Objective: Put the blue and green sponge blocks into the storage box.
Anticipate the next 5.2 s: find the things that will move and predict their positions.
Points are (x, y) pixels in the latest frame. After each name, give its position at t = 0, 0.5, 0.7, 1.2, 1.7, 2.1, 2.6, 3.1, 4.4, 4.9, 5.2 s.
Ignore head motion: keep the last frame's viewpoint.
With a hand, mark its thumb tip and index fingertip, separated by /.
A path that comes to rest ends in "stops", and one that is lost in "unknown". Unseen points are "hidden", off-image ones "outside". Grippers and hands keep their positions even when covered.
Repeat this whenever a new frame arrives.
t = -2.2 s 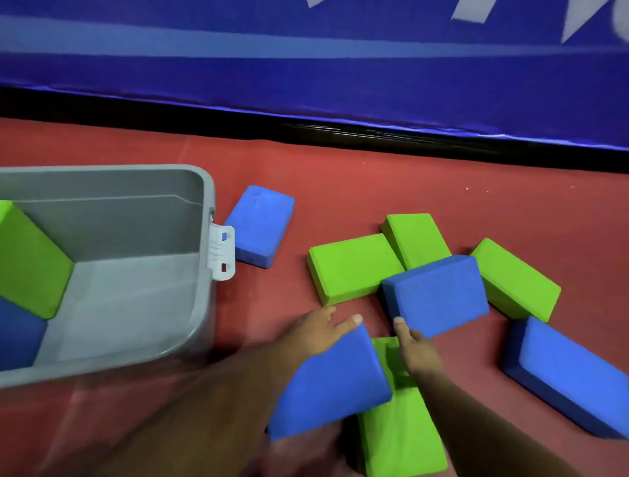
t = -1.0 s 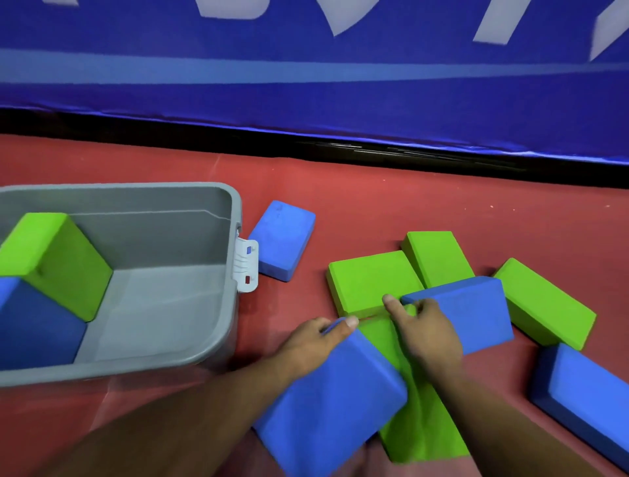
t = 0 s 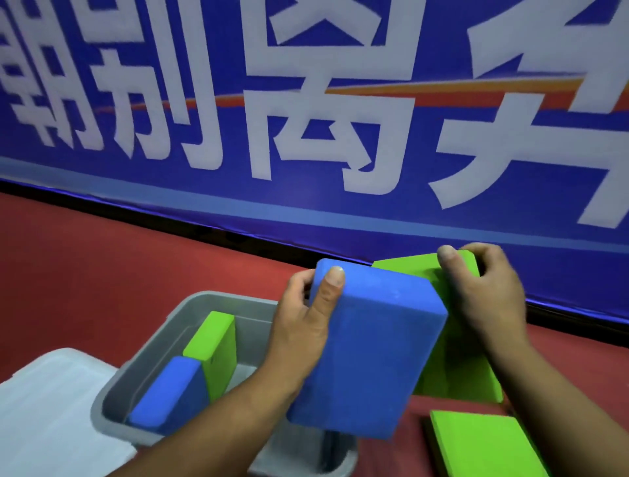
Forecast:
blue sponge block: (369, 349) (234, 337) (238, 353) (236, 379) (214, 394) (219, 399) (225, 407) (220, 416) (212, 420) (210, 422) (202, 424)
green sponge block: (447, 329) (321, 309) (312, 324) (293, 335) (252, 345) (241, 349) (229, 346) (232, 351) (227, 350) (229, 357) (229, 357)
left hand: (336, 273)/(334, 279) (176, 288)/(174, 291) (196, 311)/(178, 316) (204, 369)/(188, 337) (197, 405)/(176, 369) (192, 409)/(177, 361) (197, 417)/(182, 373) (199, 410)/(186, 360) (205, 387)/(191, 351) (213, 376)/(194, 346) (230, 355)/(207, 333)
right hand: (449, 250)/(457, 252) (339, 248)/(341, 250) (321, 270)/(318, 272) (298, 287)/(292, 288) (258, 302)/(251, 302) (237, 306)/(233, 307) (227, 306)/(231, 327) (228, 317)/(226, 326) (225, 315)/(230, 339) (238, 313)/(252, 318) (261, 315)/(271, 312)

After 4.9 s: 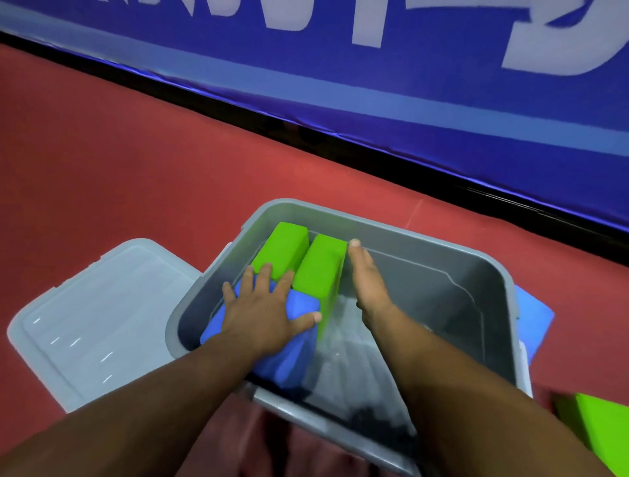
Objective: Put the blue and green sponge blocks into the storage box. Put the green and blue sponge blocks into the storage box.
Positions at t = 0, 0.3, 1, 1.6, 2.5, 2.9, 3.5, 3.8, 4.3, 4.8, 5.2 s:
blue sponge block: (295, 344) (281, 344) stops
green sponge block: (599, 428) (599, 428) (599, 428) (599, 428) outside outside outside outside (477, 172) (371, 239) (369, 251)
blue sponge block: hidden hidden outside outside outside outside outside hidden outside (369, 365) (351, 359)
left hand: (319, 314)/(289, 268) (344, 293)/(306, 256) outside outside/(553, 438) outside/(589, 464) outside/(600, 453) outside outside (509, 127)/(403, 110) (378, 238)/(337, 208) (374, 264)/(345, 225)
right hand: (354, 237)/(358, 243) (396, 247)/(397, 241) outside outside outside outside outside outside outside (389, 296)/(372, 282) (385, 299)/(363, 295)

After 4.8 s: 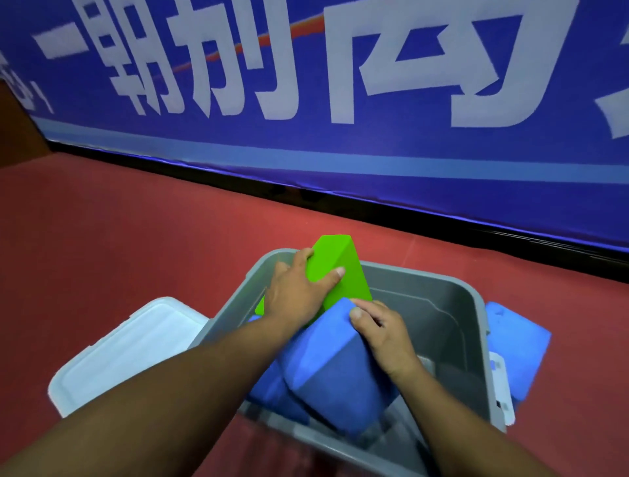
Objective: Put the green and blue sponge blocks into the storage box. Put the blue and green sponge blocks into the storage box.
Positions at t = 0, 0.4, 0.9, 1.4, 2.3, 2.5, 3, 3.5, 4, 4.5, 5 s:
green sponge block: (339, 270) (344, 282) (344, 295) (345, 303) (340, 301) (339, 311) (337, 310) (345, 315) stops
blue sponge block: (336, 369) (334, 376) (339, 396) (339, 396) (321, 392) (320, 391) (315, 389) (315, 384) (329, 386) stops
blue sponge block: (516, 346) (516, 346) (516, 346) (516, 346) (516, 346) (516, 346) (516, 346) (516, 346) (516, 346) (516, 346) (533, 352)
left hand: (343, 269)/(314, 249) (347, 292)/(324, 263) (356, 315)/(321, 281) (356, 310)/(331, 281) (349, 313)/(318, 295) (333, 321)/(317, 309) (326, 317)/(307, 298) (325, 309)/(306, 294) (357, 355)/(333, 307) outside (547, 384)/(502, 350)
right hand: (352, 313)/(342, 305) (360, 321)/(344, 321) (342, 333)/(348, 352) (345, 348)/(342, 349) (328, 342)/(327, 348) (323, 349)/(340, 341) (319, 343)/(338, 344) (332, 343)/(362, 335) (447, 354)/(454, 318) outside outside

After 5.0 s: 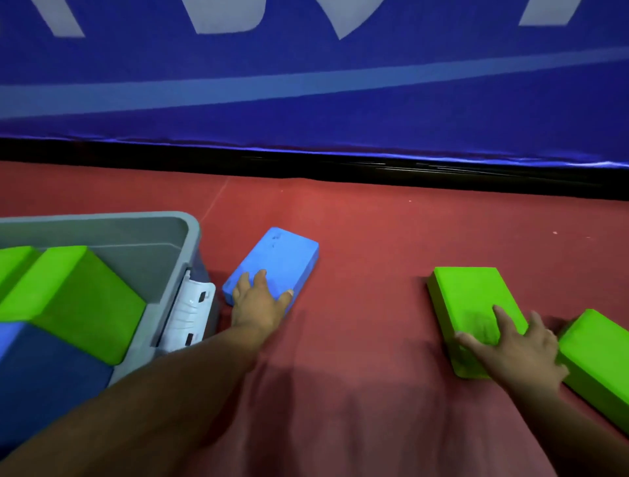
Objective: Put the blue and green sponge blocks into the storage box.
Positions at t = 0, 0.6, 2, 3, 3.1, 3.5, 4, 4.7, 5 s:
blue sponge block: (275, 266) (279, 276) (320, 322) outside outside outside (34, 388) (61, 388) (80, 386)
green sponge block: (477, 313) (471, 324) (439, 338) (68, 169) (67, 192) (72, 260) (79, 269) (89, 281) (105, 281)
left hand: (288, 292)/(259, 271) (281, 297)/(231, 293) (319, 343)/(287, 303) outside outside outside (26, 328)/(25, 302) (19, 338)/(21, 309) (37, 334)/(36, 321)
right hand: (452, 330)/(496, 307) (453, 370)/(482, 327) (478, 332)/(506, 325) (19, 111)/(108, 66) (16, 143)/(101, 94) (41, 221)/(93, 179) (35, 241)/(97, 207) (55, 296)/(91, 281) (57, 290)/(126, 285)

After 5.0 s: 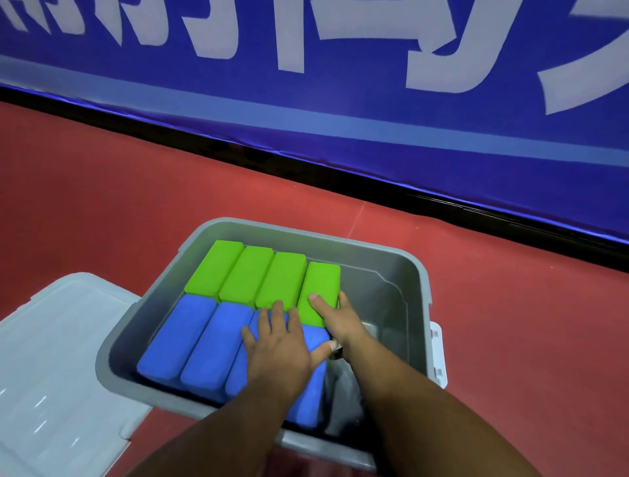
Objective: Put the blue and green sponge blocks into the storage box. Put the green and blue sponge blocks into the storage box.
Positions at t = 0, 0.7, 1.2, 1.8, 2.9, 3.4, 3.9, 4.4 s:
blue sponge block: (310, 379) (302, 362) stops
green sponge block: (319, 291) (333, 301) stops
left hand: (335, 339)/(292, 318) (345, 277)/(316, 259) (554, 308)/(523, 288) outside outside outside outside outside
right hand: (308, 296)/(326, 297) (372, 267)/(370, 272) (625, 394)/(624, 360) outside outside outside outside outside

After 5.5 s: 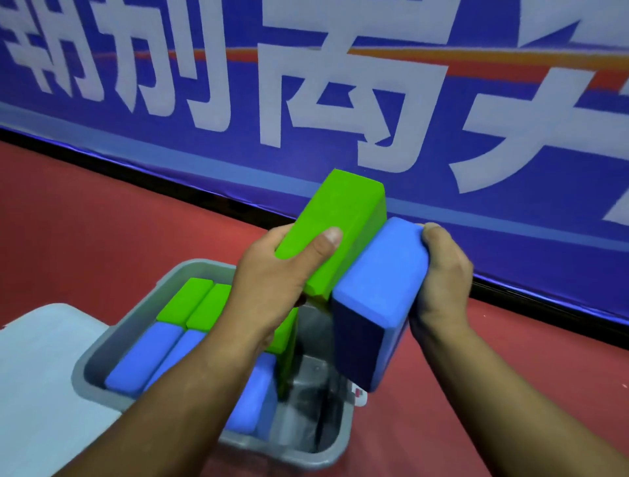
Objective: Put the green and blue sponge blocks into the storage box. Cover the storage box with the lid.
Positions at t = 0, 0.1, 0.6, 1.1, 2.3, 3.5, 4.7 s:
green sponge block: (334, 231) (294, 230) (255, 262) (293, 276) (297, 284) (297, 320) (296, 327)
blue sponge block: (378, 300) (342, 298) (291, 329) (301, 351) (286, 374) (285, 401) (285, 399)
left hand: (335, 235)/(327, 235) (305, 237)/(298, 238) (275, 269)/(274, 278) (306, 260)/(295, 277) (298, 260)/(290, 265) (296, 330)/(279, 320) (158, 299)/(145, 294)
right hand: (422, 231)/(422, 246) (386, 234)/(382, 243) (331, 281)/(319, 281) (343, 302)/(328, 296) (331, 324)/(314, 328) (294, 350)/(302, 358) (292, 316)/(314, 311)

